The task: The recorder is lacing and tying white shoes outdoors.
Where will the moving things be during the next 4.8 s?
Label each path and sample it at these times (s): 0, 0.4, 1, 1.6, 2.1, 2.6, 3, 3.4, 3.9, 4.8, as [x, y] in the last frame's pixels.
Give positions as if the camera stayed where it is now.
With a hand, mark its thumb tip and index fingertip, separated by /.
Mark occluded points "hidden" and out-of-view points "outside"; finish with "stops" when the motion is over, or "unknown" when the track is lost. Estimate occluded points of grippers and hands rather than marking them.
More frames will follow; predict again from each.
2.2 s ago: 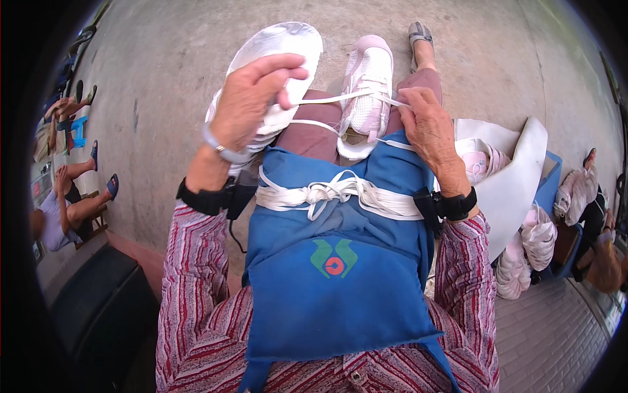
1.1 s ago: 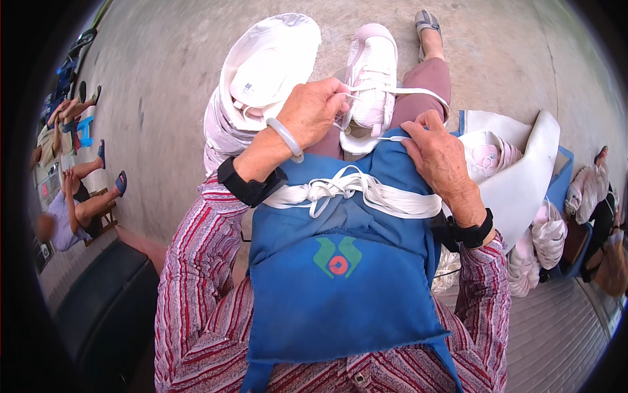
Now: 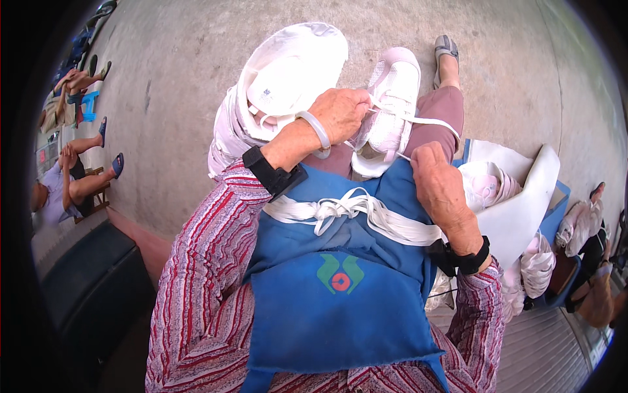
white and pink shoe upper: [390, 111] [388, 111] [386, 112] [390, 109] [390, 107] [391, 109] [392, 111] [393, 96] [395, 95] [390, 112]
white flat shoelace: [394, 114] [396, 113] [390, 109] [394, 111] [396, 108] [398, 110] [400, 110] [403, 111] [406, 110] [392, 107]
left hand: [367, 104]/[363, 107] [367, 102]/[363, 107] [373, 106]/[361, 106] [364, 118]/[359, 112] [367, 108]/[373, 102] [372, 110]/[379, 105] [382, 109]/[385, 106] [401, 137]/[398, 134] [398, 120]/[395, 113] [376, 136]/[374, 135]
right hand: [419, 163]/[420, 162] [424, 136]/[426, 132] [416, 119]/[419, 117] [402, 138]/[419, 131] [411, 135]/[421, 124] [413, 127]/[419, 122] [414, 114]/[417, 115] [411, 124]/[420, 119] [405, 131]/[415, 120] [412, 135]/[415, 121]

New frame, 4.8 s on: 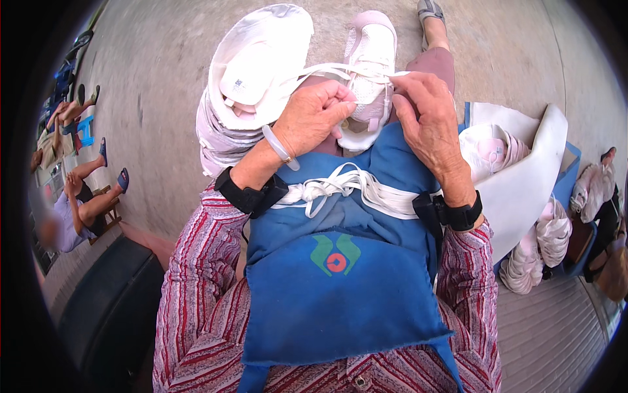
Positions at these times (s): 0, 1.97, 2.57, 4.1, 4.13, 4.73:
white flat shoelace: [371, 75] [377, 85] [385, 89] [374, 81] stops
left hand: [357, 107]/[356, 106] [350, 133]/[359, 111] [348, 123]/[353, 108] [360, 85]/[358, 82] stops
right hand: [397, 102]/[398, 86] [387, 110]/[386, 104] [507, 195]/[500, 201] [387, 93]/[390, 90] stops

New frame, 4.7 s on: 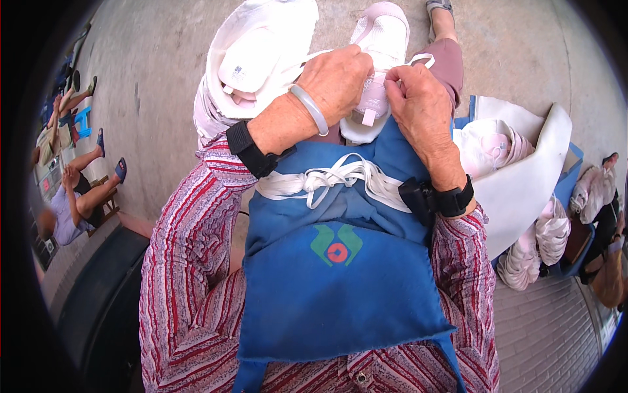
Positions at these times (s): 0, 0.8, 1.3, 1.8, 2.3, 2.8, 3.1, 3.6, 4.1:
white flat shoelace: [380, 71] [385, 69] [382, 67] [389, 69] [382, 72] [398, 79] [389, 78] [384, 72] [388, 76]
left hand: [363, 75]/[361, 71] [366, 75]/[367, 70] [362, 64]/[362, 62] [372, 68]/[370, 64] [368, 72]/[363, 66] [383, 90]/[387, 75] [433, 157]/[438, 151] [427, 201]/[423, 198] [362, 75]/[364, 78]
right hand: [392, 83]/[394, 79] [394, 83]/[397, 79] [395, 82]/[396, 75] [395, 83]/[396, 78] [393, 85]/[396, 79] [436, 93]/[437, 93] [456, 94]/[442, 89] [392, 101]/[405, 95] [403, 93]/[409, 89]

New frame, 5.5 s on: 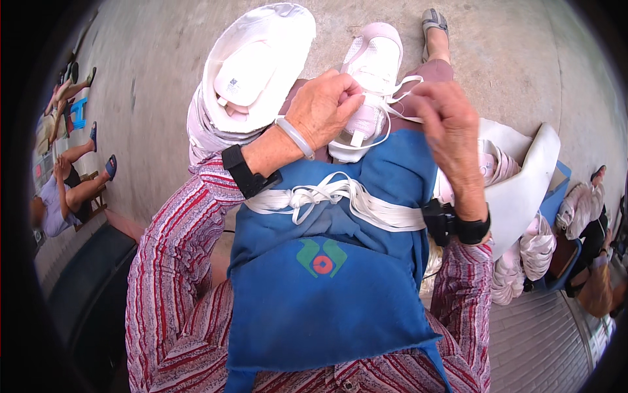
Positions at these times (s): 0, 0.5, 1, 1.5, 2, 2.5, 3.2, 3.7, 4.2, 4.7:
white flat shoelace: [381, 100] [373, 94] [372, 94] [370, 97] [369, 93] [372, 90] [370, 89] [361, 97] [357, 99] [363, 96]
left hand: [358, 99]/[351, 96] [358, 94]/[353, 91] [358, 94]/[352, 92] [356, 97]/[351, 94] [354, 99]/[357, 91] [357, 100]/[354, 94] [162, 47]/[173, 48] [76, 136]/[74, 127] [129, 66]/[135, 76] [359, 125]/[360, 140]
right hand: [420, 100]/[421, 93] [386, 106]/[390, 101] [387, 102]/[393, 103] [384, 103]/[389, 104] [381, 111]/[379, 104] [385, 106]/[385, 94] [347, 159]/[361, 163] [497, 150]/[484, 168] [415, 116]/[419, 106] [396, 117]/[402, 115]

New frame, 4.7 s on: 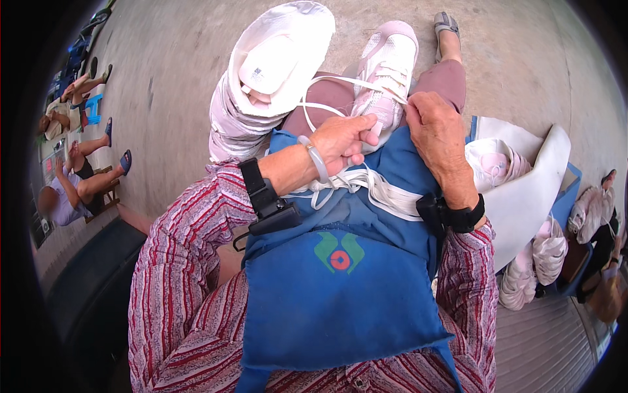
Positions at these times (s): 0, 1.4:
left hand: [374, 116]/[375, 131] [359, 106]/[360, 120]
right hand: [409, 109]/[415, 108] [423, 95]/[425, 110]

